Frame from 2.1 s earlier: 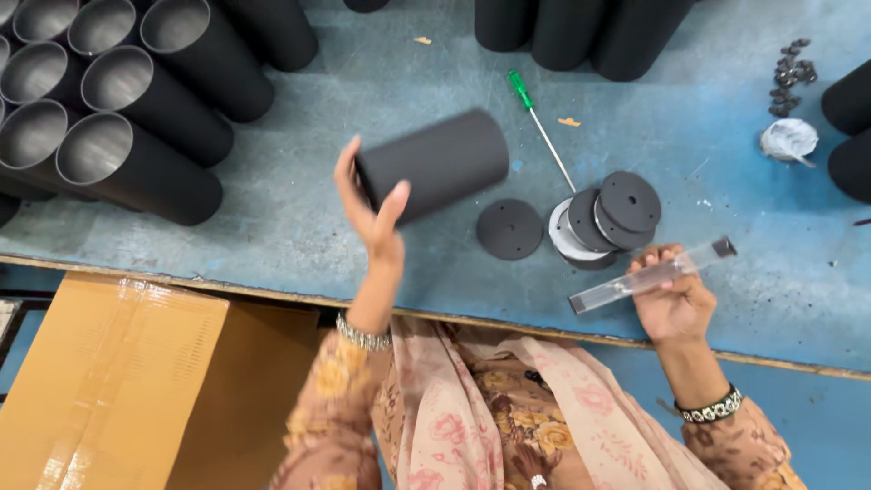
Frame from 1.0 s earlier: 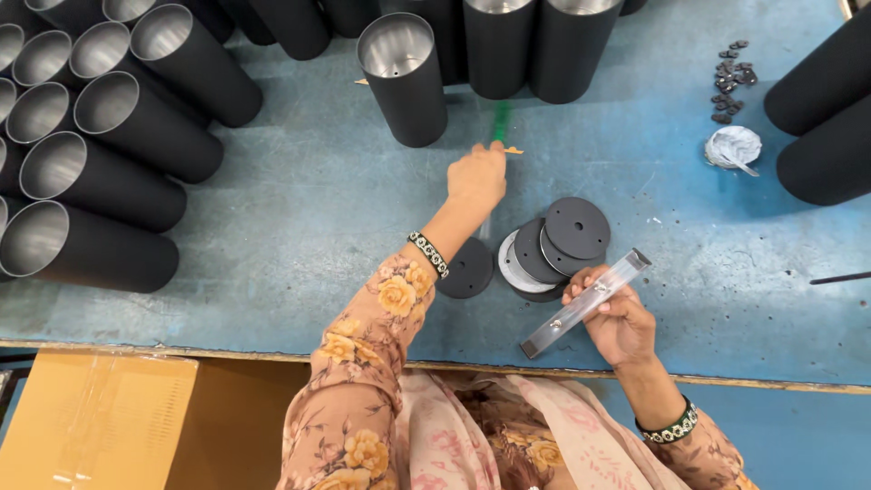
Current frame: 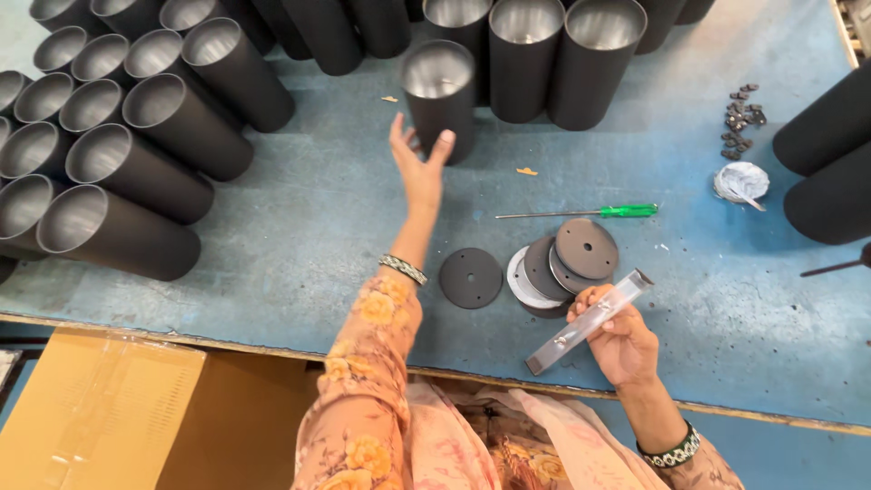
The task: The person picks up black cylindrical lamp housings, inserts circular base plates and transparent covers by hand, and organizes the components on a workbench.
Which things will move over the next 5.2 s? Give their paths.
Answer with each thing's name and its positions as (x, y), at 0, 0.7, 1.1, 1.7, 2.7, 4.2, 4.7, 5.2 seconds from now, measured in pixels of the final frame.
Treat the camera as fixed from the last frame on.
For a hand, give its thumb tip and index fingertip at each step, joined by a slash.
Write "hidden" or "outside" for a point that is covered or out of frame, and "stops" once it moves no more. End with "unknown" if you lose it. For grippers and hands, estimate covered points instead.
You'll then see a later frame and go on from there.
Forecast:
metal bar tool with two pins: (589, 321) (585, 318) (596, 325) (675, 298) (672, 295) (669, 292) (670, 286) (673, 282)
black circular base plate: (470, 278) (470, 278) (473, 275) (590, 250) (585, 271) (565, 283) (557, 275) (557, 275)
stack of circular base plates: (562, 267) (562, 267) (562, 267) (565, 286) (559, 289) (562, 291) (551, 281) (551, 281)
left hand: (463, 143)/(404, 115) (458, 232)/(444, 185) (476, 305)/(481, 248) (597, 277)/(608, 221) (571, 305)/(603, 256) (541, 323)/(584, 269) (381, 227)/(363, 197) (153, 188)/(84, 157)
right hand: (612, 327)/(597, 302) (609, 321)/(592, 298) (627, 324)/(609, 299) (702, 297)/(680, 274) (698, 293)/(678, 272) (695, 295)/(677, 278) (698, 287)/(682, 274) (703, 284)/(686, 270)

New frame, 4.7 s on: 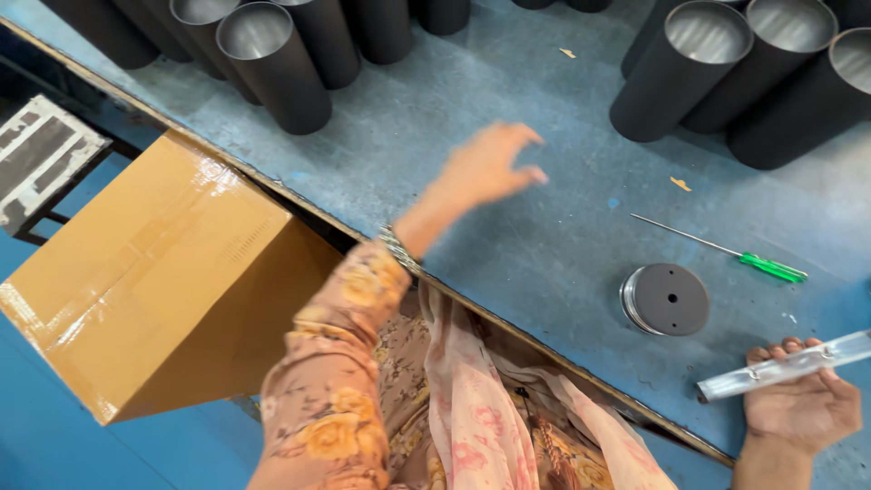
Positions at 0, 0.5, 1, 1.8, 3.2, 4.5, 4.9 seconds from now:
black cylindrical lamp housing: (275, 68) (275, 68) (275, 68) (275, 68) (439, 177) (474, 330) (482, 326)
black cylindrical lamp housing: (323, 34) (315, 18) (571, 179) stops
black cylindrical lamp housing: (381, 27) (381, 27) (381, 27) outside (496, 133) stops
metal bar tool with two pins: (789, 366) (793, 364) (791, 370) (802, 366) (804, 362) (590, 334) (581, 332)
left hand: (540, 179)/(533, 142) (325, 47)/outside outside (349, 33)/(360, 1) (474, 223)/(466, 127) (412, 330)/(434, 271) (439, 353)/(432, 276)
right hand: (826, 381)/(810, 360) (831, 380)/(814, 358) (835, 381)/(827, 355) (837, 383)/(822, 357) (832, 374)/(814, 352) (589, 324)/(577, 301) (583, 312)/(565, 293)

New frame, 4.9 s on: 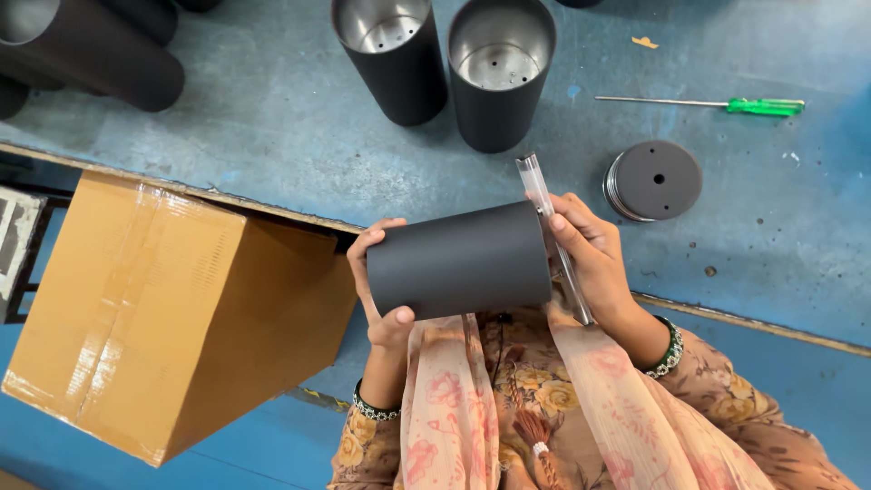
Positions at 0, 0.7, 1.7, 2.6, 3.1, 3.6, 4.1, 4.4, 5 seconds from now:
black cylindrical lamp housing: (459, 261) (480, 273) (466, 297) (438, 266) (487, 255) (482, 237) (404, 249) (396, 256) (391, 253)
metal bar tool with two pins: (555, 240) (564, 241) (542, 245) (529, 236) (572, 222) (662, 187) (657, 160) (723, 135) (576, 222)
left hand: (408, 310)/(381, 232) (446, 338)/(399, 256) (453, 374)/(397, 294) (378, 316)/(348, 244) (434, 297)/(398, 223) (416, 260)/(408, 205) (334, 284)/(338, 239) (329, 290)/(332, 246) (325, 292)/(331, 247)
right hand: (551, 219)/(529, 203) (579, 222)/(534, 188) (569, 228)/(507, 206) (553, 253)/(535, 234) (579, 253)/(568, 210) (694, 202)/(667, 169) (672, 191)/(669, 150) (698, 182)/(711, 135) (587, 253)/(596, 219)

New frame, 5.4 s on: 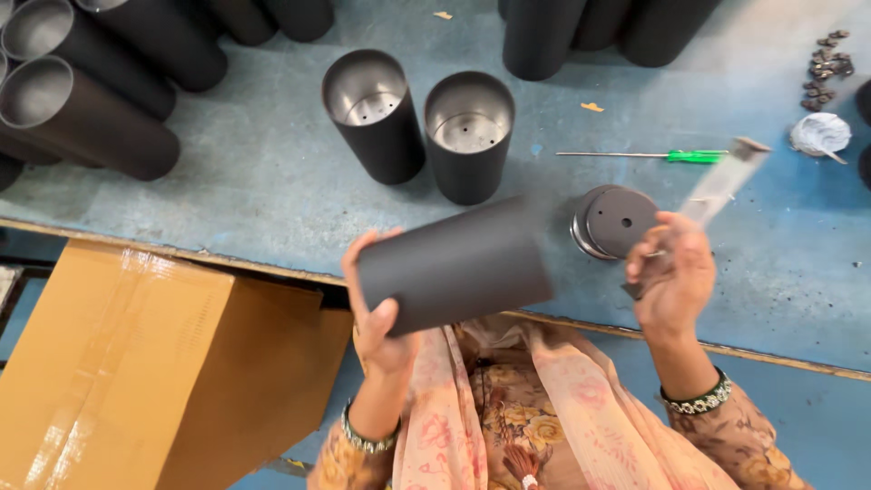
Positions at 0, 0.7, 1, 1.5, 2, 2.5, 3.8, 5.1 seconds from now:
black cylindrical lamp housing: (453, 268) outside outside (474, 54) stops
black cylindrical lamp housing: (468, 136) (468, 136) (468, 136) (485, 129) (434, 292) (440, 308) (441, 303) (426, 306)
metal bar tool with two pins: (697, 215) (749, 230) (751, 227) (755, 227) (573, 253) (522, 273) (519, 268) (503, 277)
black base plate with white underside: hidden hidden hidden hidden (495, 282) (510, 298) hidden hidden
left hand: (392, 305)/(372, 232) outside outside (516, 170)/(531, 76) (360, 319)/(364, 259) (372, 334)/(370, 272) (388, 338)/(366, 279) (375, 361)/(337, 299)
right hand: (693, 240)/(664, 220) (761, 240)/(723, 222) (761, 236)/(723, 220) (768, 238)/(725, 218) (580, 273)/(562, 251) (526, 292)/(517, 264) (524, 279)/(510, 251) (527, 288)/(483, 233)

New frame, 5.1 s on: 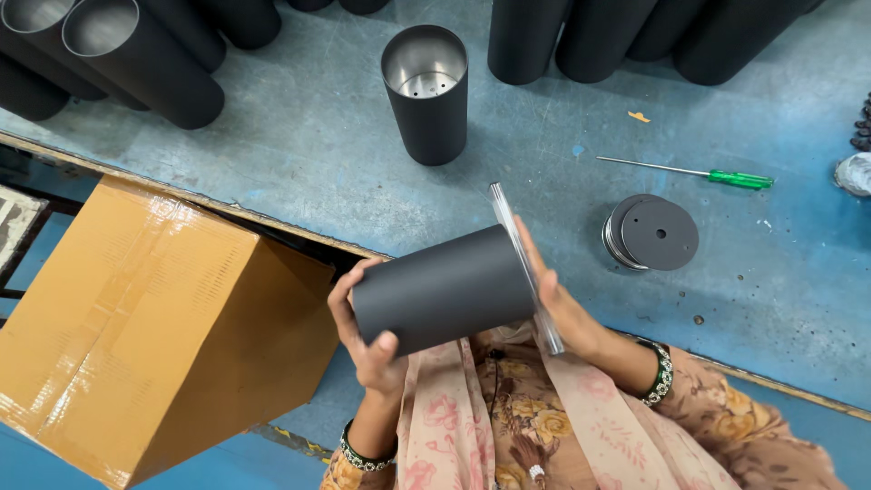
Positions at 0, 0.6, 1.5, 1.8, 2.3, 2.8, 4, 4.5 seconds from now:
black cylindrical lamp housing: (444, 290) (466, 300) (471, 291) (466, 282) (465, 275) (466, 279) (456, 272) (428, 276)
metal bar tool with two pins: (527, 268) (554, 295) (548, 283) (551, 262) (562, 254) (544, 272) (601, 236) (789, 194)
black base plate with white underside: hidden hidden hidden hidden (525, 264) (531, 272) (554, 239) (723, 210)
left hand: (393, 333)/(361, 270) (397, 316)/(395, 261) (432, 337)/(388, 270) (411, 307)/(390, 250) (400, 289)/(397, 245) (400, 293)/(397, 246) (386, 285)/(390, 245) (356, 293)/(368, 253)
right hand: (551, 281)/(511, 224) (556, 314)/(531, 265) (554, 272)/(531, 258) (553, 280)/(543, 244) (566, 269)/(552, 236) (554, 281)/(543, 258) (578, 255)/(575, 226) (762, 222)/(753, 195)

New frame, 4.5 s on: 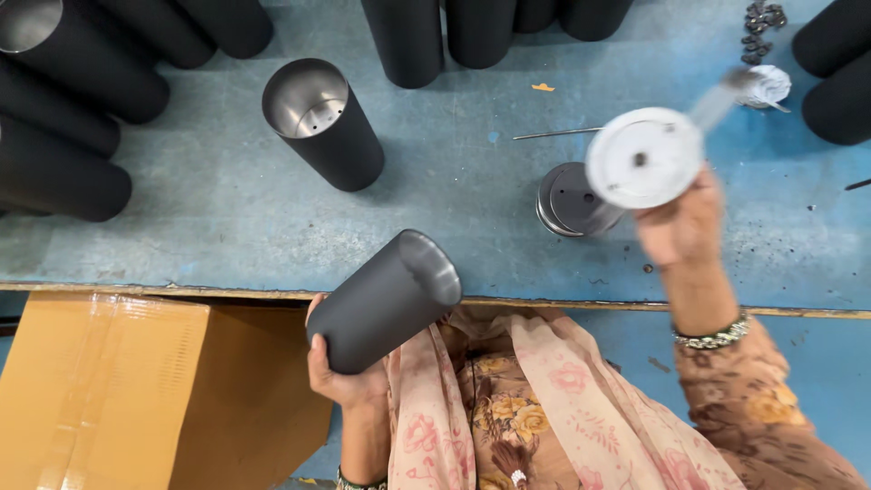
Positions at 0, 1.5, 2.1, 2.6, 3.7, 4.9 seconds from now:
black cylindrical lamp housing: (384, 301) (457, 63) stops
black cylindrical lamp housing: (324, 124) (324, 124) (342, 158) (390, 287) (397, 309) (398, 316)
metal bar tool with two pins: (687, 133) (742, 186) (738, 191) (456, 245) (471, 268) (444, 310)
black base plate with white underside: (644, 159) (595, 183) stops
left hand: (313, 339)/(318, 295) (491, 49)/outside (352, 174)/(290, 119) (314, 335)/(314, 277) (357, 372)/(299, 304) (324, 348)/(344, 298)
right hand: (671, 166)/(658, 141) (742, 195)/(735, 175) (732, 196)/(724, 178) (464, 255)/(445, 228) (470, 252)/(444, 259) (461, 340)/(431, 347)

